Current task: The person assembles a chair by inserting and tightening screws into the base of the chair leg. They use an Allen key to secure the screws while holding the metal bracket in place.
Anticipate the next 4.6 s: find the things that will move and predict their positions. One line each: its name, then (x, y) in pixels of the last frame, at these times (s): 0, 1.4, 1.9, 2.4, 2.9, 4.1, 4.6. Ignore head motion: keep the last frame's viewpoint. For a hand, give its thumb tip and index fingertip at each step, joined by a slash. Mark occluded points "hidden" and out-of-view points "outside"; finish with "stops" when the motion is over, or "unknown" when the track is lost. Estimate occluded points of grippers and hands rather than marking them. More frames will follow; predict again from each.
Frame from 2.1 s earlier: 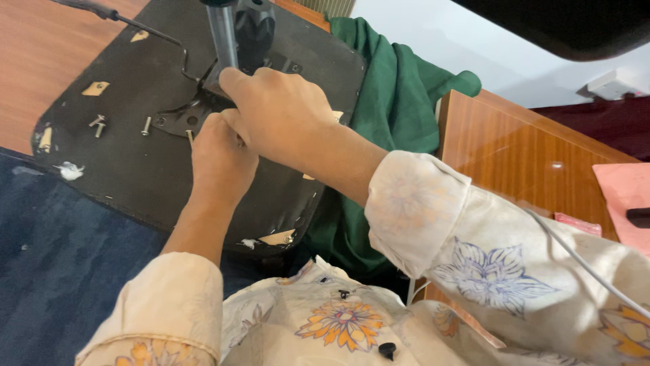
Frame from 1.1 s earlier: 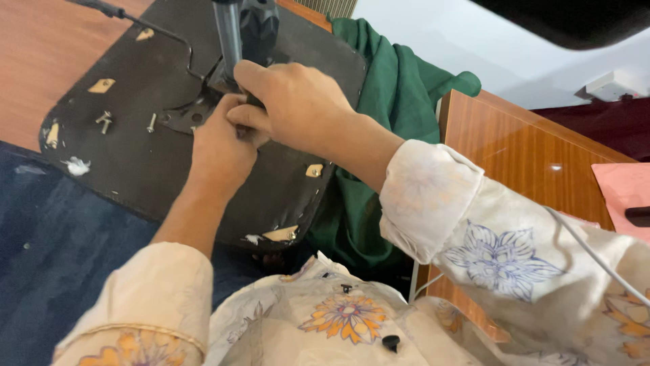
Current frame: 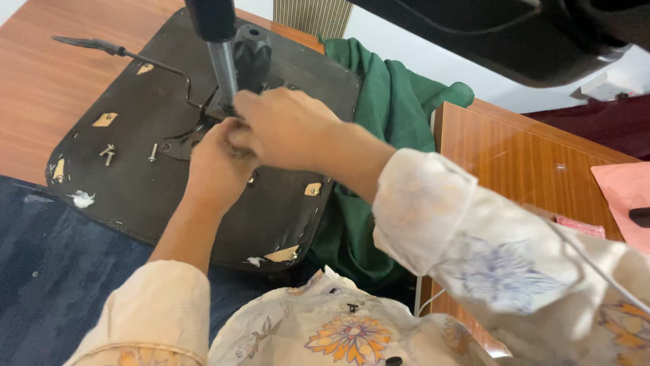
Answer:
dark metal Allen key: (238, 150) (242, 133) (239, 152) (240, 157) (238, 155) (238, 155) (239, 141)
left hand: (264, 157)/(254, 137) (256, 146)/(244, 124) (263, 153)/(253, 136) (257, 150)/(249, 134) (255, 152)/(248, 137) (253, 146)/(246, 140) (257, 145)/(249, 132)
right hand: (239, 138)/(256, 122) (238, 143)/(228, 123) (246, 132)/(259, 113) (239, 140)/(242, 121) (236, 134)/(245, 109) (235, 144)/(228, 126) (243, 144)/(231, 124)

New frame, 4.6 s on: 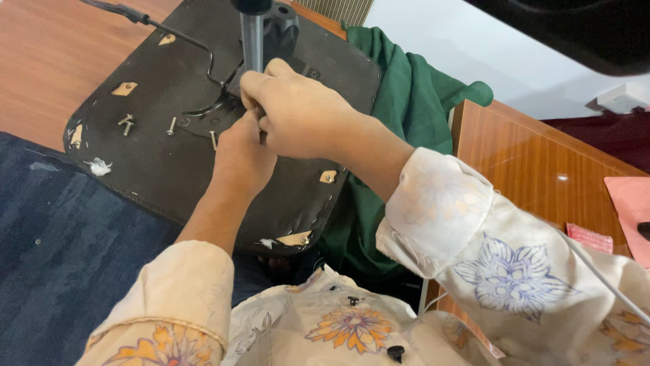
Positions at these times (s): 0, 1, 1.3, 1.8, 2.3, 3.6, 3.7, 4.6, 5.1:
left hand: (277, 130)/(270, 115) (280, 136)/(276, 126) (285, 133)/(277, 116) (278, 129)/(279, 115) (283, 131)/(278, 112) (293, 136)/(291, 117) (295, 137)/(292, 118) (307, 138)/(301, 121) (305, 139)/(296, 124)
right hand: (266, 127)/(255, 106) (272, 137)/(265, 115) (271, 138)/(266, 110) (286, 137)/(269, 106) (265, 110)/(277, 100) (279, 129)/(260, 101) (281, 131)/(261, 106) (288, 143)/(267, 114) (282, 138)/(265, 108)

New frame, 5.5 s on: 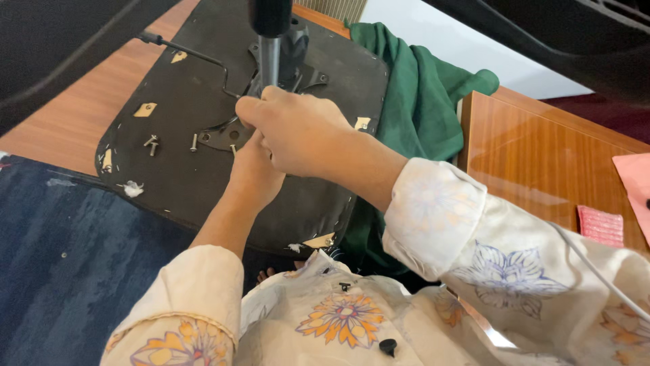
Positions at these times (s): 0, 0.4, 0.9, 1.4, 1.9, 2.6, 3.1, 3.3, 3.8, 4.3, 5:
dark metal Allen key: hidden (270, 152) (266, 148) (264, 143) (266, 143) (266, 146) (265, 148) (267, 139) (267, 143) (267, 147) (269, 149)
left hand: (291, 146)/(285, 124) (283, 147)/(280, 135) (280, 145)/(279, 130) (276, 143)/(276, 129) (277, 144)/(276, 127) (283, 143)/(275, 130) (275, 146)/(277, 137) (276, 142)/(277, 133) (278, 146)/(271, 139) (276, 143)/(276, 132) (274, 150)/(272, 128)
right hand: (272, 146)/(255, 122) (261, 133)/(274, 109) (271, 142)/(263, 113) (271, 144)/(257, 114) (271, 146)/(252, 115) (267, 146)/(246, 106) (268, 137)/(270, 106) (272, 152)/(264, 118) (256, 137)/(266, 118) (272, 154)/(258, 121) (277, 156)/(249, 112)

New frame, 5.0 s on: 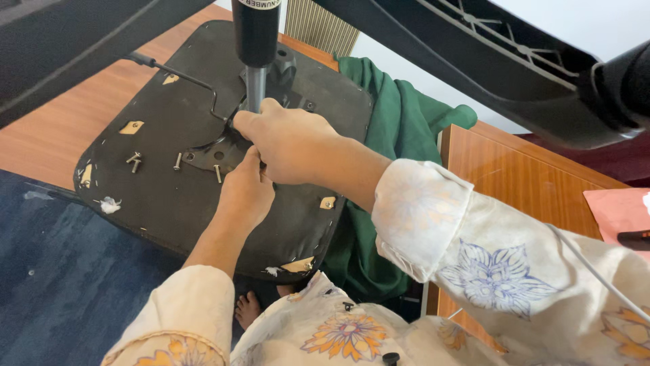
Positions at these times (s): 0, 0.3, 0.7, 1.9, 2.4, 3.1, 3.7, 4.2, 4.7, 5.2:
left hand: (266, 169)/(264, 148) (264, 177)/(265, 149) (269, 171)/(267, 157) (275, 164)/(270, 153) (275, 163)/(269, 153) (281, 170)/(273, 166) (282, 166)/(272, 161) (283, 171)/(280, 159) (275, 165)/(277, 156) (280, 164)/(277, 155)
right hand: (272, 173)/(245, 131) (266, 166)/(250, 128) (257, 153)/(272, 127) (263, 168)/(244, 143) (251, 146)/(265, 129) (262, 160)/(273, 145) (255, 146)/(272, 131) (276, 173)/(269, 143) (270, 154)/(272, 137) (274, 168)/(264, 146)

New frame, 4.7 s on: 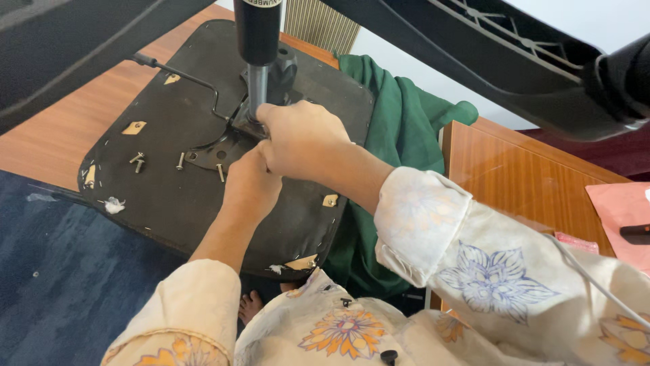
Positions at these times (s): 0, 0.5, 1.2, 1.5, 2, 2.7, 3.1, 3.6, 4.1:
right hand: (272, 152)/(274, 136) (276, 166)/(266, 144) (272, 163)/(262, 142) (262, 147)/(270, 131) (269, 163)/(262, 146) (262, 147)/(270, 128) (270, 155)/(275, 133) (268, 162)/(264, 135) (261, 152)/(274, 133)

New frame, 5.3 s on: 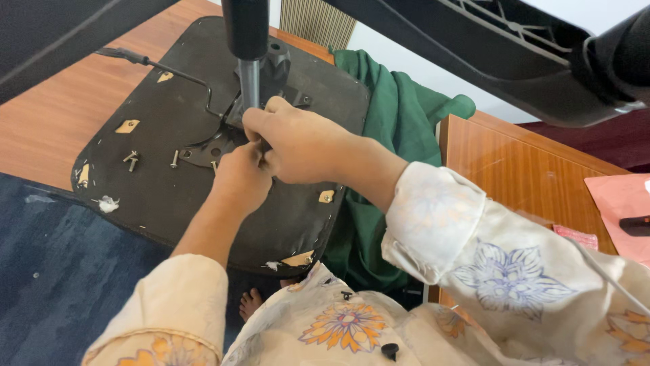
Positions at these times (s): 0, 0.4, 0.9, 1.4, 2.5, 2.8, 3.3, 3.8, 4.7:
left hand: (270, 161)/(269, 149) (279, 153)/(273, 152) (274, 154)/(267, 136) (266, 156)/(264, 148) (271, 156)/(266, 130) (278, 156)/(271, 147) stops
right hand: (264, 164)/(254, 139) (253, 145)/(255, 124) (259, 154)/(255, 134) (252, 145)/(268, 125) (265, 151)/(264, 129) (257, 145)/(265, 128) (261, 148)/(261, 124) (263, 161)/(256, 120) (270, 160)/(254, 132)

